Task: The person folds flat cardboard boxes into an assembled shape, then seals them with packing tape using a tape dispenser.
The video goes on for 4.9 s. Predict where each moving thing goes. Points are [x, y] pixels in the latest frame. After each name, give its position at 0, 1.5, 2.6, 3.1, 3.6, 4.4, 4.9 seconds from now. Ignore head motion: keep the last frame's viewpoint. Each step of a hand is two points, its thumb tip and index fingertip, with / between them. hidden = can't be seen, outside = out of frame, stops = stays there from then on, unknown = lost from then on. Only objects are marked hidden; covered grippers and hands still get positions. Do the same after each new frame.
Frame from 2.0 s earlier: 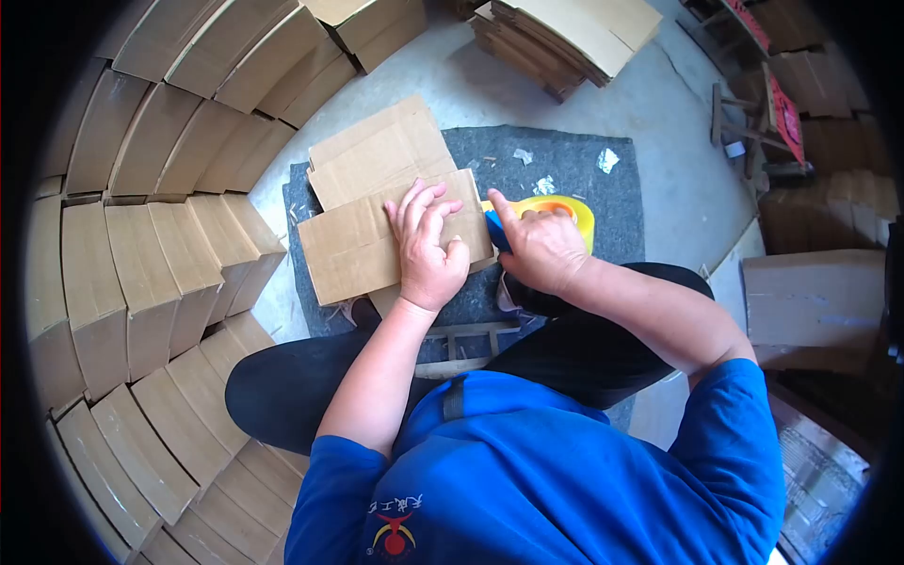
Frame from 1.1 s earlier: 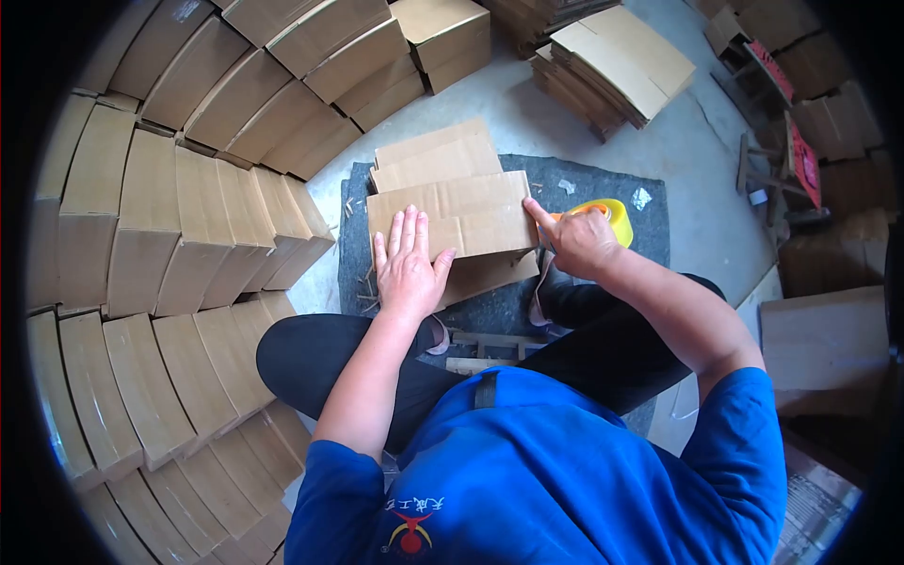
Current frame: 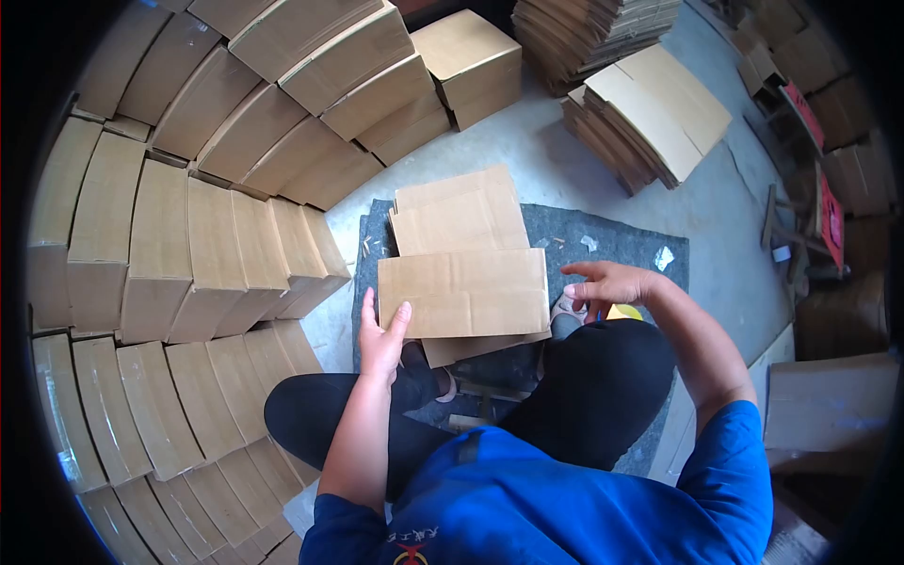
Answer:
brown cardboard box: [463, 292] [491, 129] [511, 96] [513, 158] [523, 109] [459, 33] [459, 33]
brown cardboard box: [459, 223] [459, 223] [459, 223] [459, 223] [459, 223] [466, 263] [471, 267]
left hand: [403, 304]/[377, 288] [473, 191]/[474, 193] [497, 181]/[497, 176] [495, 250]/[496, 247] [502, 194]/[504, 187] [415, 261]/[391, 258] [430, 293]/[422, 297]
right hand: [565, 292]/[566, 272] [555, 179]/[549, 142] [579, 131]/[593, 105] [527, 154]/[536, 134] [585, 172]/[610, 153] [466, 90]/[470, 83] [516, 299]/[529, 276]

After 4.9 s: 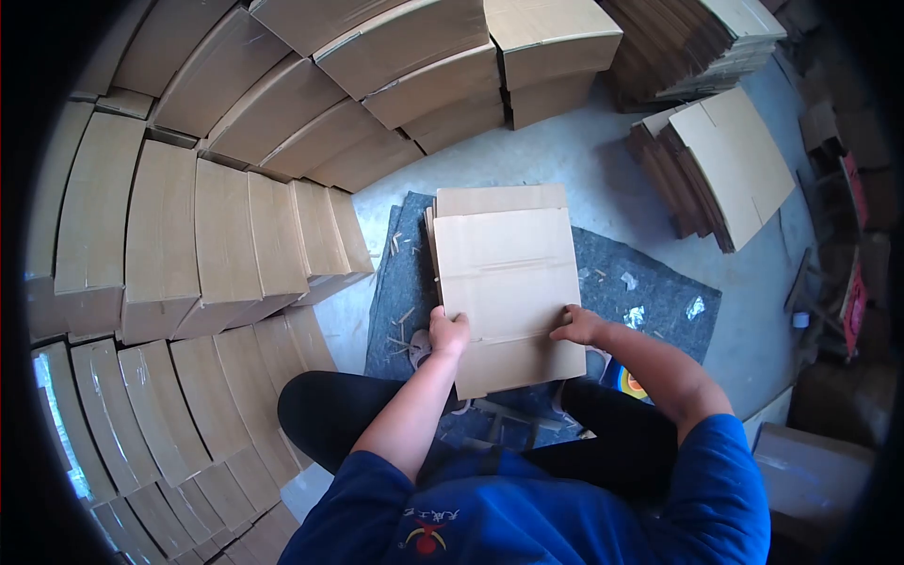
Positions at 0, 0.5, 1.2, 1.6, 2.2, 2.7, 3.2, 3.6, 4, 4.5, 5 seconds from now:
brown cardboard box: [508, 290] [484, 381] [465, 379] [473, 386] [473, 381] [494, 373] [489, 341] [476, 374] [463, 374] [473, 352] [480, 339]
left hand: [462, 312]/[451, 312] [503, 354]/[492, 322] [413, 281]/[413, 275] [450, 314]/[438, 283] [503, 397]/[499, 386] [524, 324]/[525, 285] [489, 322]/[494, 268] [460, 360]/[429, 316] unknown
right hand: [551, 337]/[566, 310] [476, 396]/[498, 343] [539, 420]/[550, 360] [525, 410]/[544, 360] [522, 405]/[534, 362] [535, 400]/[535, 394] [527, 395]/[529, 379] [527, 393]/[548, 344] [508, 398]/[523, 346] [498, 387]/[495, 350] [478, 257]/[486, 224]

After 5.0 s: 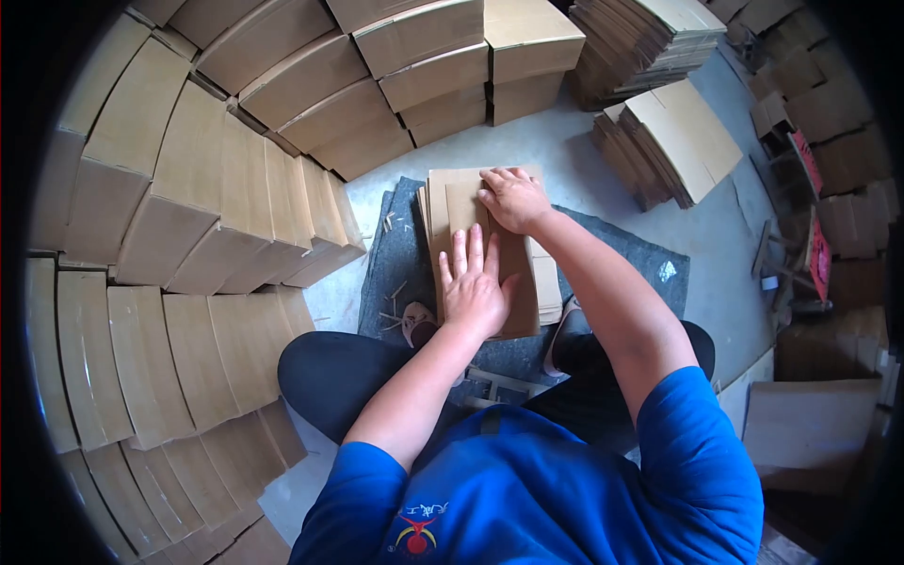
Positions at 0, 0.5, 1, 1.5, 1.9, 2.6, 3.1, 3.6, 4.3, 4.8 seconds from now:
brown cardboard box: [489, 254] [489, 258] [484, 259] [488, 254] [485, 242] [512, 237] [505, 235] [482, 233] stops
blue and orange tape dispenser: [620, 319] [620, 319] [620, 319] [620, 319] [620, 319] [643, 321] [625, 321] [669, 282] [593, 276] [562, 200]
left hand: [511, 277]/[491, 234] [518, 343]/[496, 280] [508, 342]/[491, 286] [509, 331]/[497, 283] [491, 314]/[493, 278] [497, 302]/[502, 283] [495, 301]/[505, 278] [582, 269]/[595, 240] [538, 251]/[551, 245] [417, 191]/[427, 190]
right hand: [481, 192]/[485, 171] [476, 197]/[483, 169] [469, 208]/[482, 178] [494, 211]/[485, 180] [493, 212]/[482, 177] [625, 294]/[635, 291] [605, 335]/[618, 336] [661, 332]/[675, 297] [626, 330]/[624, 284] [598, 195]/[611, 207]

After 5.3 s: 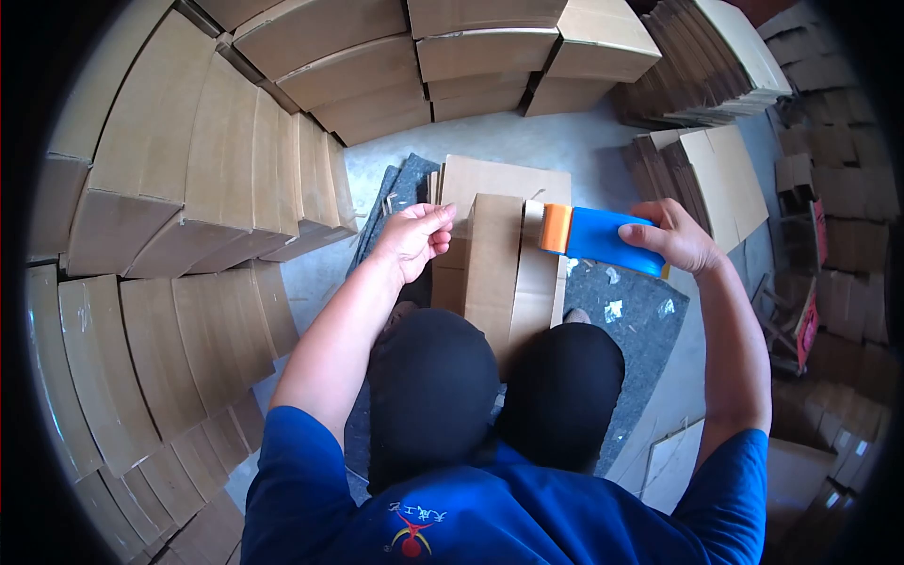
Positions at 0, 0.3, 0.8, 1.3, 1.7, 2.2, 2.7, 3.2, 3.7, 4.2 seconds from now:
brown cardboard box: [511, 275] [508, 271] [516, 270] [516, 269] [517, 270] [518, 270] [514, 273] [506, 273] [490, 285] [528, 347]
blue and orange tape dispenser: [605, 237] [594, 234] [598, 231] [604, 232] [644, 243] [636, 246] [617, 244] [599, 253] [597, 267] [717, 389]
left hand: [452, 206]/[446, 213] [464, 216]/[467, 218] [523, 196]/[519, 194] [572, 207]/[571, 215] [572, 209]/[566, 216] [563, 228]/[560, 219] [563, 227]/[563, 219] [482, 133]/[485, 126] [443, 227]/[431, 207] [612, 279]/[627, 293]
right hand: [620, 230]/[626, 232] [614, 232]/[624, 243] [614, 228]/[617, 238] [618, 226]/[617, 240] [658, 238]/[655, 247] [643, 242]/[647, 253] [614, 241]/[633, 251] [566, 262]/[580, 229] [572, 268]/[583, 268] [734, 387]/[723, 337]

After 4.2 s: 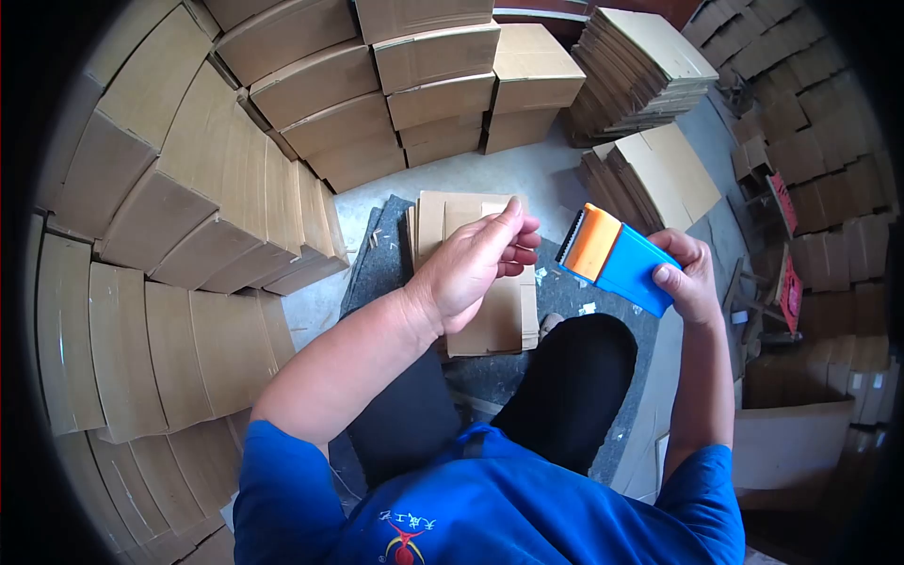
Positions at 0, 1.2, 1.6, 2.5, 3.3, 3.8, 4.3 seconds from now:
brown cardboard box: [487, 294] [487, 294] [480, 283] [482, 282] [488, 278] [493, 278] [502, 268]
blue and orange tape dispenser: [619, 260] [551, 329] [546, 333] [541, 329] [550, 335] [547, 372] [579, 347]
left hand: [511, 202]/[541, 226] [435, 307]/[432, 323] [436, 324]/[428, 322] [494, 360]/[480, 304] [495, 360]/[486, 304] [495, 301]/[488, 275] [442, 230]/[422, 234]
right hand: [652, 273]/[642, 253] [556, 327]/[570, 320] [551, 331]/[563, 324] [544, 325]/[554, 320] [548, 341]/[565, 323] [509, 387]/[507, 372] [556, 346]/[571, 320]

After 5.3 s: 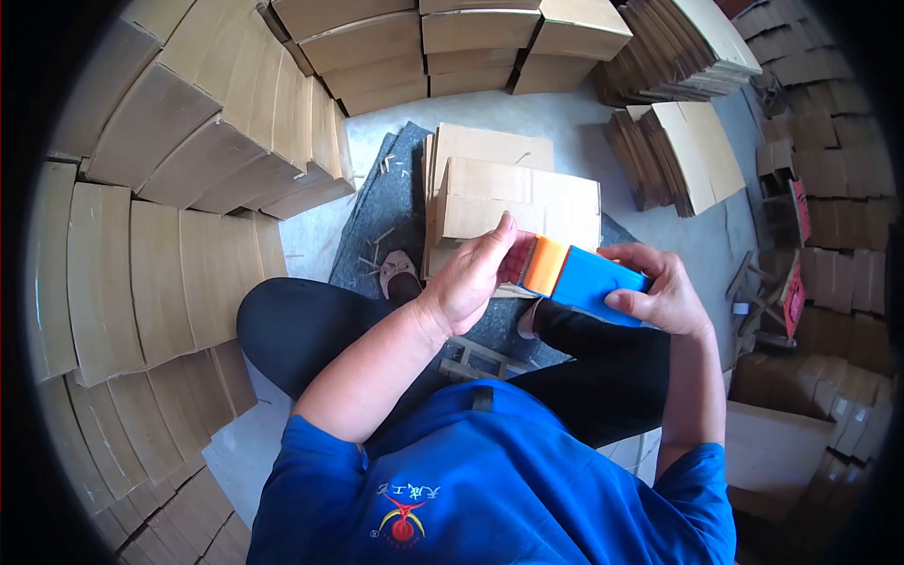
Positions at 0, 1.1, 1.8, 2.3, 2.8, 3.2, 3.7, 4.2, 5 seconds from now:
brown cardboard box: [520, 209] [520, 209] [511, 210] [517, 211] [518, 210] [519, 210] [513, 211] [524, 214] [542, 210]
blue and orange tape dispenser: [586, 282] [552, 190] [545, 194] [621, 209] [642, 224] [638, 229] [653, 231] [618, 237] [632, 268]
left hand: [501, 213]/[542, 240] [428, 175]/[426, 180] [458, 178]/[434, 167] [452, 183]/[435, 168] [452, 184]/[432, 166] [593, 228]/[598, 189] [596, 242]/[597, 196] [596, 247]/[598, 202] [591, 232]/[601, 198]
right hand: [608, 303]/[601, 256] [539, 178]/[562, 171] [527, 181]/[554, 177] [621, 200]/[622, 194] [644, 215]/[644, 211] [645, 222]/[640, 216] [662, 225]/[654, 220] [624, 236]/[628, 236] [612, 275]/[608, 265]

